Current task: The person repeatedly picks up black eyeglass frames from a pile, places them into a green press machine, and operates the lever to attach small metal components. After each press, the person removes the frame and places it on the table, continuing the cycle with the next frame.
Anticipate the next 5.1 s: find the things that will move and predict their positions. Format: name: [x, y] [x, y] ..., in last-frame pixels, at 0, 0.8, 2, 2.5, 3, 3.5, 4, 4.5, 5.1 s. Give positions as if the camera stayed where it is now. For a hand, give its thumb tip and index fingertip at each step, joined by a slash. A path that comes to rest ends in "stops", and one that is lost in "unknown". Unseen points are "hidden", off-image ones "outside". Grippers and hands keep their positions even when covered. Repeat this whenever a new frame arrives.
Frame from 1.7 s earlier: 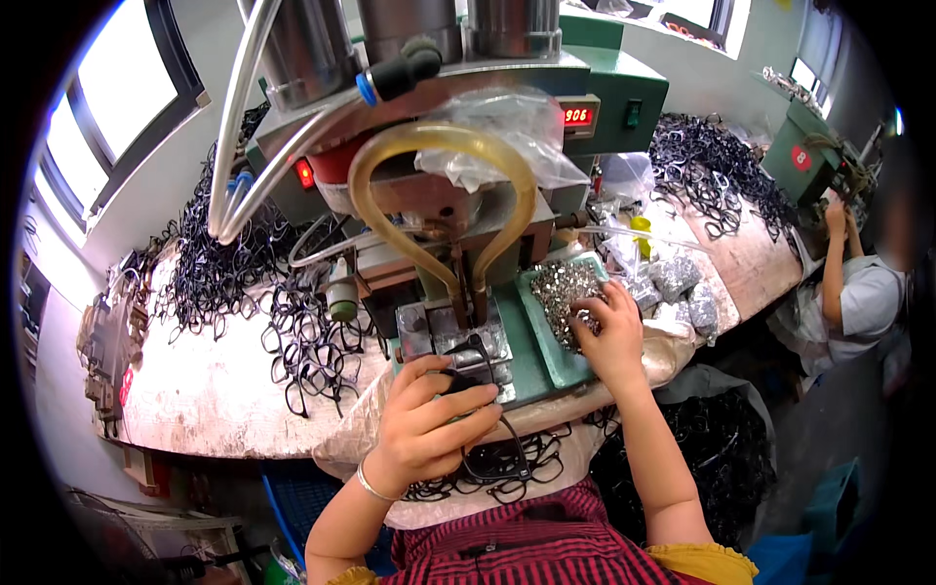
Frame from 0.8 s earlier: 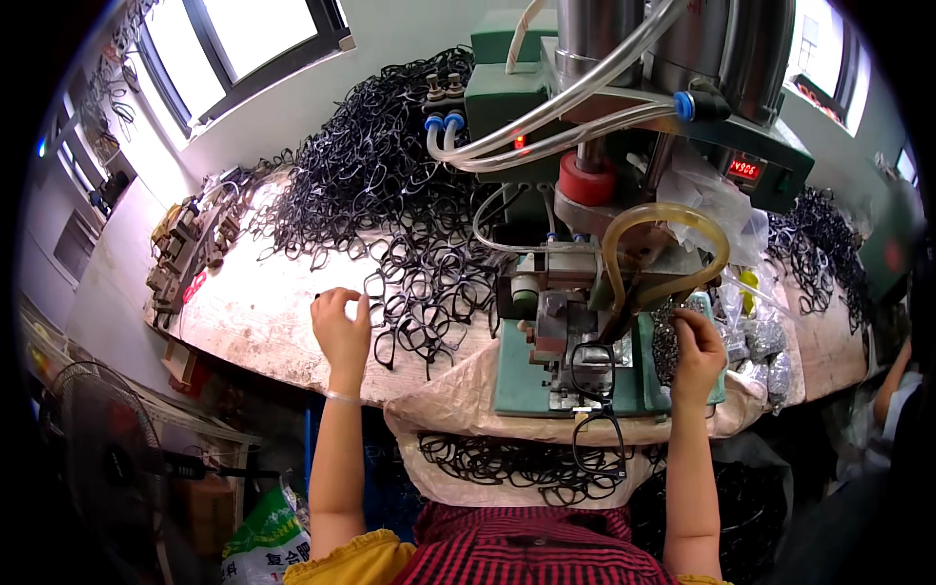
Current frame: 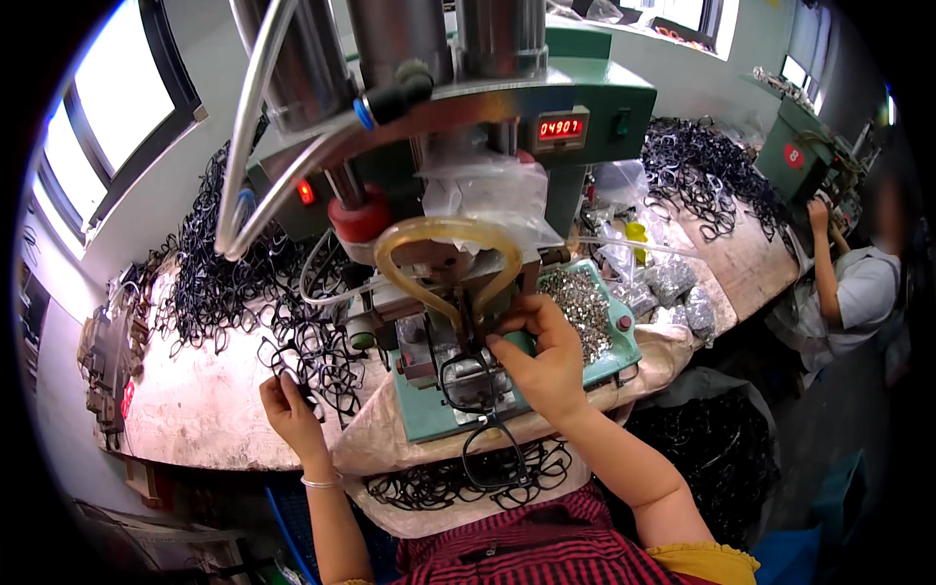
black eyeglass frame: [288, 374] [486, 422] [485, 419] [485, 419] hidden hidden hidden hidden hidden
black eyeglass frame: hidden hidden [259, 404] [338, 386] [358, 419] [490, 423] stops
black eyeglass frame: hidden hidden hidden hidden hidden hidden hidden [289, 366] [305, 398]
small black block: hidden [460, 392] [270, 418] [349, 389] [398, 387] [472, 381] [266, 350] [288, 362] [365, 369]
left hand: [285, 375]/[290, 384] [489, 431]/[496, 416] [263, 408]/[257, 392] [338, 387]/[341, 382] [392, 394]/[390, 388] [501, 423]/[504, 409] [309, 363]/[309, 359] [269, 345]/[275, 343] [277, 380]/[312, 385]
right hand: [494, 339]/[506, 304] [576, 332]/[580, 318] [636, 360]/[636, 351] [494, 338]/[509, 299] [500, 371]/[497, 325] [568, 322]/[566, 312] [580, 295]/[577, 286] [635, 368]/[636, 358] [484, 341]/[500, 297]

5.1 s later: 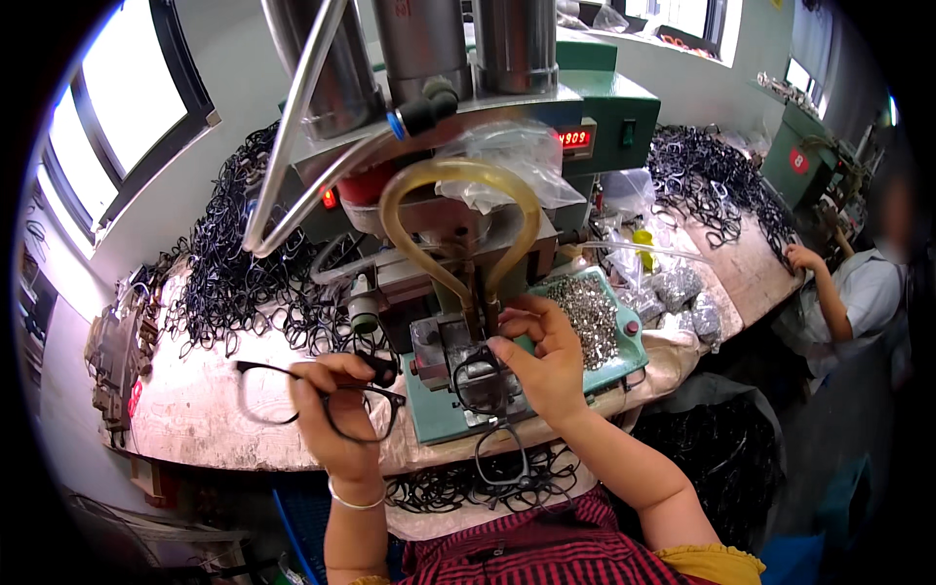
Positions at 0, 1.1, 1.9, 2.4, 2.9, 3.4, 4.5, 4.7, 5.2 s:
black eyeglass frame: [319, 398] [508, 410] [505, 418] [505, 418] hidden hidden hidden hidden hidden
black eyeglass frame: hidden hidden hidden [336, 380] [370, 361] [393, 398] [490, 419] stops
small black block: [379, 370] hidden hidden [357, 376] [393, 342] [437, 355] hidden hidden hidden
left hand: [292, 380]/[326, 385] [494, 411]/[528, 415] [307, 330]/[308, 323] [298, 367]/[319, 346] [293, 327]/[340, 299] [388, 352]/[410, 337] [366, 366]/[351, 367] [359, 358]/[353, 361] [312, 352]/[312, 351]
right hand: [494, 344]/[510, 301] [578, 310]/[575, 301] [615, 337]/[614, 328] [511, 338]/[522, 306] [486, 342]/[499, 303] [496, 385]/[509, 321] [607, 315]/[605, 305] [599, 316]/[597, 307] [630, 365]/[630, 358]

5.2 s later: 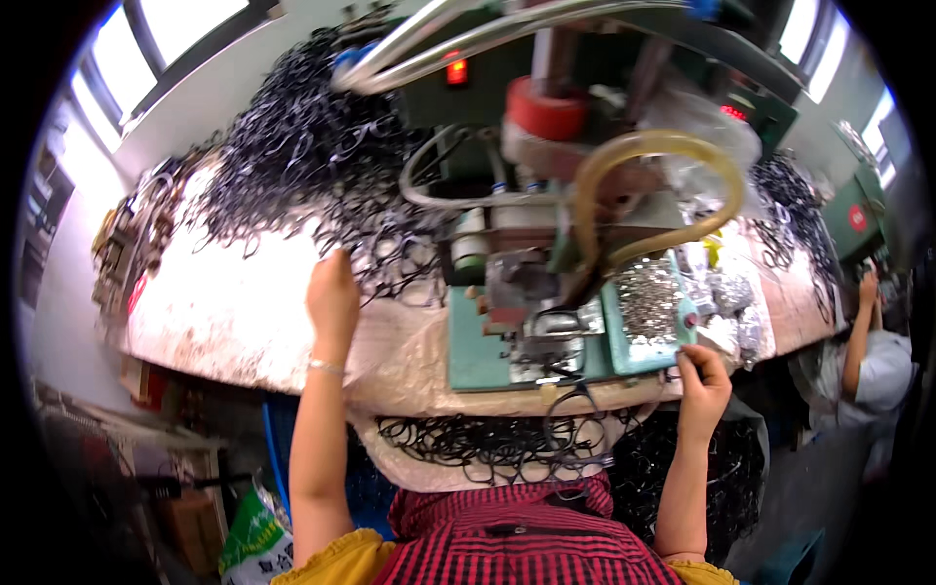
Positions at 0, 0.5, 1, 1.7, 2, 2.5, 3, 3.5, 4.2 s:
black eyeglass frame: [345, 269] [397, 294] [489, 377] [568, 385] [568, 385] [568, 385] [568, 385] hidden hidden
black eyeglass frame: hidden hidden hidden hidden hidden hidden [391, 297] [547, 387] [543, 383]
small black block: hidden [407, 301] [381, 325] [327, 375] [321, 301] [321, 217] [408, 304] [541, 348] hidden
left hand: [346, 263]/[346, 262] [382, 296]/[390, 285] [517, 360]/[534, 344] [370, 400]/[371, 394] [397, 234]/[406, 212] [363, 255]/[363, 250] [377, 297]/[384, 291] [551, 391]/[560, 379] [402, 302]/[393, 279]
right hand: [681, 359]/[682, 352] [583, 301]/[605, 272] [604, 321]/[611, 284] [685, 315]/[683, 312] [630, 279]/[632, 268] [680, 374]/[685, 367] [580, 300]/[600, 272] [595, 295]/[608, 248] [635, 311]/[642, 311]

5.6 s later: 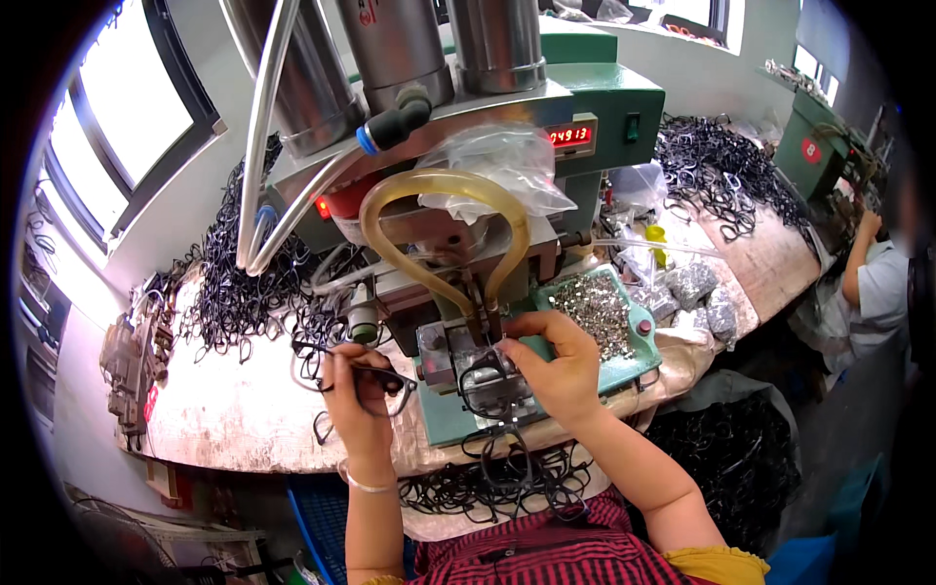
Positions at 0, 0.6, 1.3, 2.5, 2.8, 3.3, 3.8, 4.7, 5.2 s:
black eyeglass frame: [351, 376] [317, 384] [504, 424] [506, 423] [506, 423] [506, 423] hidden hidden hidden
black eyeglass frame: hidden hidden hidden hidden hidden [343, 373] [354, 331] [359, 334] [341, 384]
small black block: [386, 380] [401, 336] [532, 476] [330, 335] [304, 311] [357, 378] [382, 338] [385, 340] [388, 380]
left hand: [336, 358]/[358, 349] [330, 345]/[353, 328] [514, 405]/[527, 420] [349, 353]/[361, 344] [336, 332]/[332, 328] [324, 383]/[327, 366] [337, 345]/[342, 320] [343, 348]/[351, 323] [342, 396]/[349, 380]
right hand: [519, 343]/[519, 329] [510, 349]/[516, 324] [601, 340]/[605, 329] [610, 333]/[610, 323] [613, 370]/[614, 359] [513, 345]/[533, 309] [496, 350]/[520, 303] [505, 343]/[517, 316] [494, 359]/[512, 337]

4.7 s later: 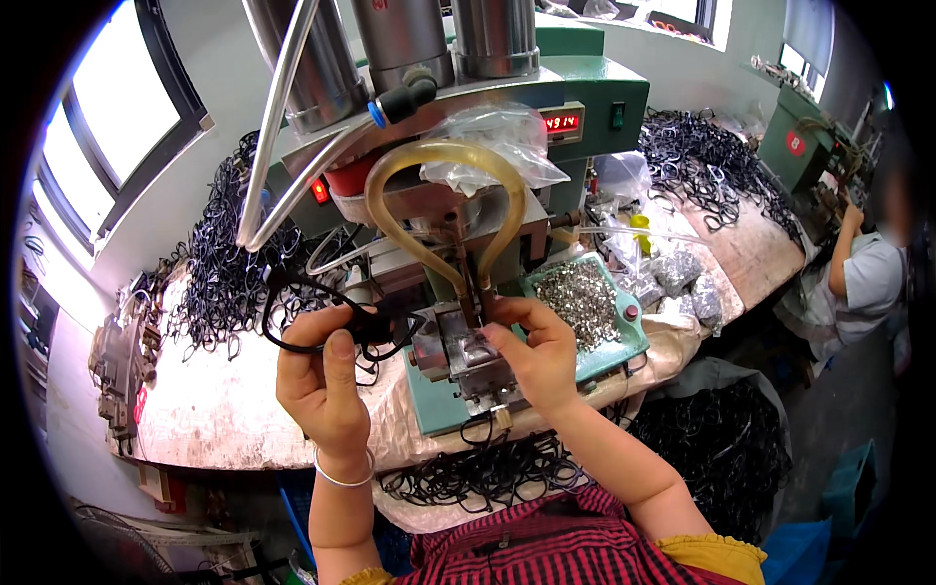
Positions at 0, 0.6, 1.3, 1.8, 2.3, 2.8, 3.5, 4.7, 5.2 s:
black eyeglass frame: [344, 322] [329, 371] [496, 399] [496, 411] [496, 411] [496, 411] hidden hidden hidden
black eyeglass frame: hidden hidden hidden hidden hidden [340, 368] [412, 394] [499, 407] [499, 407]
black eyeglass frame: hidden hidden [319, 417] [319, 417] [319, 417] [319, 417] [319, 417] [319, 417] [336, 396]
small black block: [370, 328] [374, 366] [473, 382] hidden hidden hidden [434, 358] hidden hidden
left hand: [328, 337]/[335, 312] [329, 384]/[336, 368] [486, 430]/[508, 409] [570, 526]/[605, 493] [426, 567]/[469, 549] [323, 353]/[339, 359] [462, 447]/[422, 413] [385, 303]/[331, 270] [334, 383]/[330, 397]
right hand: [488, 328]/[498, 302] [478, 345]/[495, 322] [604, 303]/[605, 290] [589, 313]/[592, 308] [582, 304]/[588, 302] [581, 339]/[582, 329] [500, 357]/[504, 310] [558, 293]/[559, 285] [577, 341]/[576, 331]

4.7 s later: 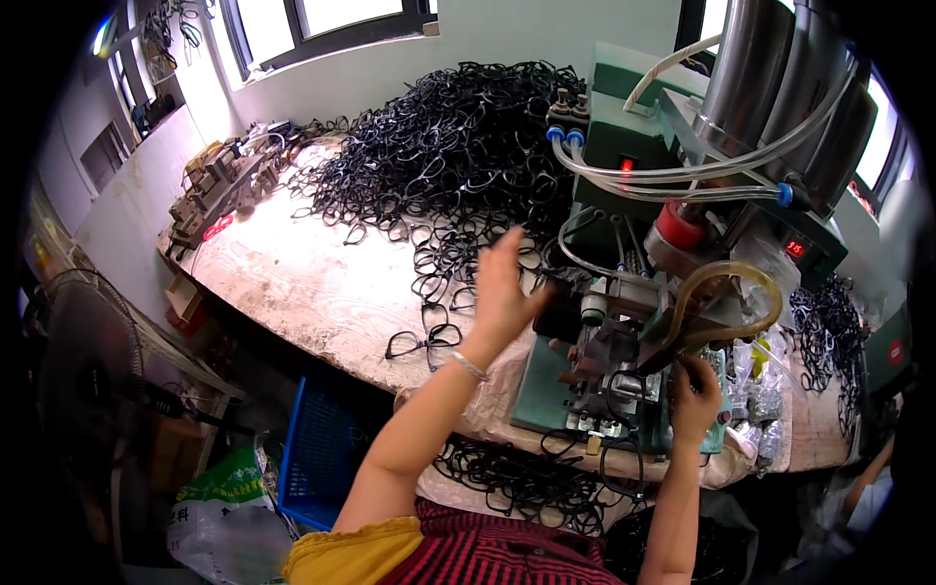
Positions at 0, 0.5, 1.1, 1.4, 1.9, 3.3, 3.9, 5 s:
black eyeglass frame: [421, 348] [445, 341] [633, 339] [682, 307] [636, 437] hidden hidden hidden
black eyeglass frame: hidden hidden hidden hidden hidden [539, 337] [551, 388] [608, 437]
small black block: hidden hidden [601, 336] [615, 316] [626, 400] [575, 362] hidden hidden
left hand: [543, 289]/[519, 231] [442, 327]/[429, 336] [564, 329]/[569, 314] [595, 299]/[593, 289] [619, 447]/[636, 433] [532, 344]/[551, 332] [576, 396]/[574, 392] [449, 364]/[445, 349]
right hand: [680, 367]/[684, 361] [683, 415]/[688, 407] [644, 372]/[671, 340] [637, 371]/[662, 342] [680, 391]/[697, 358] [654, 373]/[665, 357] [636, 400]/[649, 373] [705, 394]/[704, 391]

